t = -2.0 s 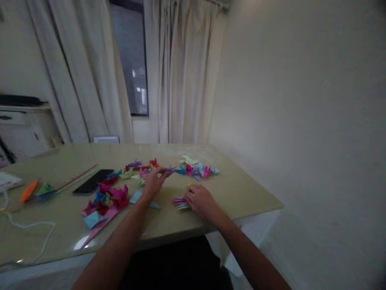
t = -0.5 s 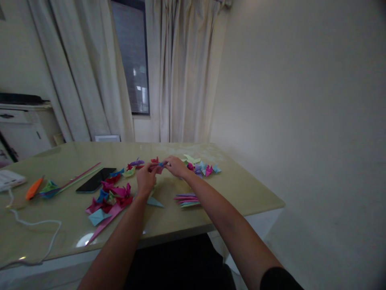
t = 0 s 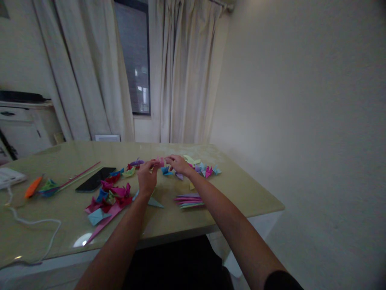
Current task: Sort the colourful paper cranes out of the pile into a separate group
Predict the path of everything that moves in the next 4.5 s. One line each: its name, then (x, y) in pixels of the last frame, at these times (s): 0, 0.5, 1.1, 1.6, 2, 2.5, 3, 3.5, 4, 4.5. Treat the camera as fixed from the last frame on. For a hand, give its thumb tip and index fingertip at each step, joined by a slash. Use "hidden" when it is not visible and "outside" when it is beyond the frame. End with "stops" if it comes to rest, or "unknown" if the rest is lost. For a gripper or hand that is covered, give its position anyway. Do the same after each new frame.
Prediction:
pink paper crane: (160, 162) (191, 160) (204, 176) (204, 173) stops
blue paper crane: (167, 172) (169, 174) (170, 176) (172, 171) (188, 173) (193, 174) stops
light green paper crane: hidden hidden hidden hidden hidden hidden (164, 179) (170, 174) stops
left hand: (157, 164)/(159, 163) (168, 179)/(172, 174) (165, 174)/(165, 175) (167, 172)/(168, 173) (183, 177)/(185, 176) (166, 180)/(165, 174) (168, 182)/(165, 173) (171, 179)/(172, 173) (173, 179)/(175, 172) (171, 178)/(174, 166)
right hand: (166, 159)/(163, 161) (191, 157)/(191, 158) (206, 175)/(204, 176) (205, 173)/(204, 169) (204, 173)/(203, 170) (205, 173)/(204, 170) (206, 173)/(204, 170) (209, 168)/(206, 165) (172, 177)/(171, 177) (173, 175)/(171, 176)

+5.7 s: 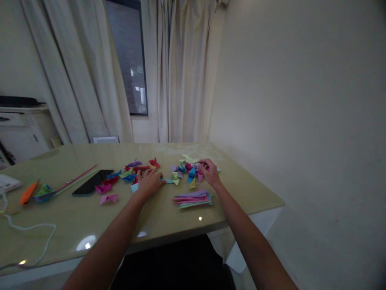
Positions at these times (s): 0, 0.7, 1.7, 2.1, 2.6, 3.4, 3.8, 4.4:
light blue flat folded paper: (168, 181) (154, 172) (176, 176) (179, 176) (182, 176) (193, 184) hidden hidden
left hand: (164, 181)/(163, 179) (156, 172)/(156, 171) (170, 177)/(171, 177) (174, 181)/(176, 181) (174, 180)/(176, 179) (155, 176)/(154, 174) (154, 172)/(156, 175) (165, 169)/(164, 166)
right hand: (199, 165)/(197, 164) (200, 168)/(199, 171) (180, 178)/(180, 180) (180, 177)/(180, 174) (190, 168)/(190, 172) (195, 184)/(188, 184) (186, 195)/(187, 197) (170, 170)/(169, 166)

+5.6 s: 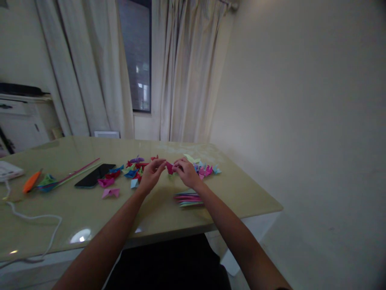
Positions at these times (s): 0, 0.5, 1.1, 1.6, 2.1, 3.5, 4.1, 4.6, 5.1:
magenta paper crane: (170, 168) (188, 168) (187, 173) (186, 173) (186, 168) stops
yellow paper crane: (193, 183) (193, 183) (193, 183) (192, 181) (189, 175) (190, 175) (188, 178) stops
light green paper crane: hidden hidden hidden hidden (153, 171) (157, 169) (172, 173) (196, 177) (195, 181)
red paper crane: hidden hidden hidden hidden hidden hidden (140, 181) (148, 176) (157, 170)
left hand: (165, 164)/(165, 162) (150, 176)/(151, 174) (146, 174)/(148, 174) (147, 176)/(149, 175) (151, 177)/(152, 174) (157, 168)/(159, 168) (171, 175)/(172, 175) (149, 179)/(149, 176) (158, 170)/(162, 163)
right hand: (174, 168)/(173, 169) (190, 167)/(189, 169) (193, 169)/(193, 170) (191, 180)/(188, 178) (186, 175)/(187, 173) (190, 176)/(189, 175) (172, 175)/(172, 173) (198, 173)/(196, 175) (196, 175)/(194, 173)

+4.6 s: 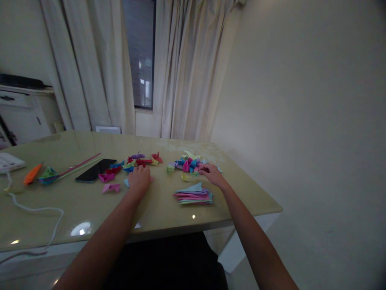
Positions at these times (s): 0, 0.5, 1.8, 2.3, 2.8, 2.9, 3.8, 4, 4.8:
red paper crane: (149, 173) (158, 167) (209, 176) stops
red paper crane: hidden (162, 171) (162, 173) (161, 168) (176, 167) (181, 167) hidden hidden (180, 181)
light blue paper crane: (127, 182) (127, 182) (127, 182) (127, 182) (127, 182) (127, 182) (159, 174) (161, 172) (217, 172)
pink flat folded paper: hidden hidden hidden hidden (130, 193) (130, 193) (130, 193) (136, 190) (154, 181)
left hand: (149, 176)/(150, 173) (159, 168)/(163, 160) (159, 171)/(161, 169) (157, 168)/(161, 169) (166, 166)/(169, 166) (161, 166)/(164, 164) (161, 162)/(164, 159) (162, 160)/(166, 159) (153, 175)/(152, 177)
right hand: (198, 172)/(197, 173) (197, 173)/(195, 172) (213, 175)/(210, 176) (208, 171)/(206, 172) (181, 168)/(179, 168) (186, 169)/(185, 169) (171, 176)/(171, 174) (158, 177)/(159, 169) (220, 175)/(219, 176)

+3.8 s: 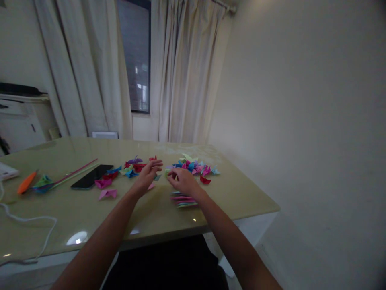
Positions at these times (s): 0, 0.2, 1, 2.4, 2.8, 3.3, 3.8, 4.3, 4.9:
light blue paper crane: (157, 177) (158, 176) (214, 173) hidden (213, 181) stops
pink flat folded paper: (150, 188) (151, 187) (152, 185) (188, 185) (187, 190) (189, 189) stops
dark blue paper crane: (131, 174) (131, 174) (131, 174) hidden (155, 170) (169, 176) (219, 170) (223, 180) (221, 182)
red paper crane: hidden hidden hidden hidden hidden (146, 168) (149, 169) (151, 175) (181, 183)
yellow-green paper crane: hidden hidden hidden hidden (134, 168) (134, 168) hidden hidden (142, 171)
left hand: (158, 165)/(162, 162) (159, 164)/(163, 162) (151, 179)/(149, 181) (139, 174)/(142, 171) (157, 170)/(156, 166) (173, 179)/(174, 176) (150, 171)/(149, 163) (148, 171)/(145, 169) (145, 171)/(139, 169)
right hand: (168, 179)/(168, 177) (156, 181)/(157, 173) (218, 176)/(216, 178) (197, 184)/(194, 186) (196, 185)/(194, 187) (172, 179)/(169, 177) (222, 172)/(222, 173) (229, 182)/(225, 180) (227, 183)/(222, 182)

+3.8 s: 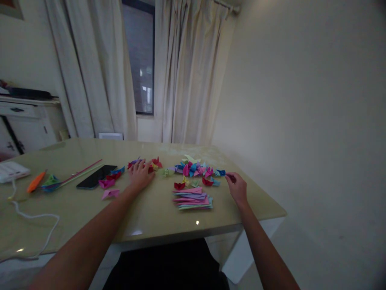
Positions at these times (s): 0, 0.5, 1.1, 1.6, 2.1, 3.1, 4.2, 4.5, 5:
dark blue paper crane: (221, 172) (226, 182) (224, 184) (222, 184) (220, 184) (211, 182) stops
red paper crane: (151, 170) (153, 176) (183, 185) stops
yellow-green paper crane: hidden hidden (144, 172) (147, 173) (170, 173) (181, 179) stops
left hand: (152, 172)/(151, 164) (150, 172)/(148, 170) (147, 172)/(142, 170) (143, 171)/(145, 172) (165, 173)/(169, 172) (161, 172)/(162, 169) (169, 183)/(174, 178) (148, 175)/(150, 171) (138, 175)/(137, 176)
right hand: (225, 174)/(224, 175) (232, 184)/(228, 182) (230, 185)/(225, 184) (227, 185)/(223, 183) (224, 185)/(219, 183) (218, 187)/(212, 180) (215, 188)/(209, 181) stops

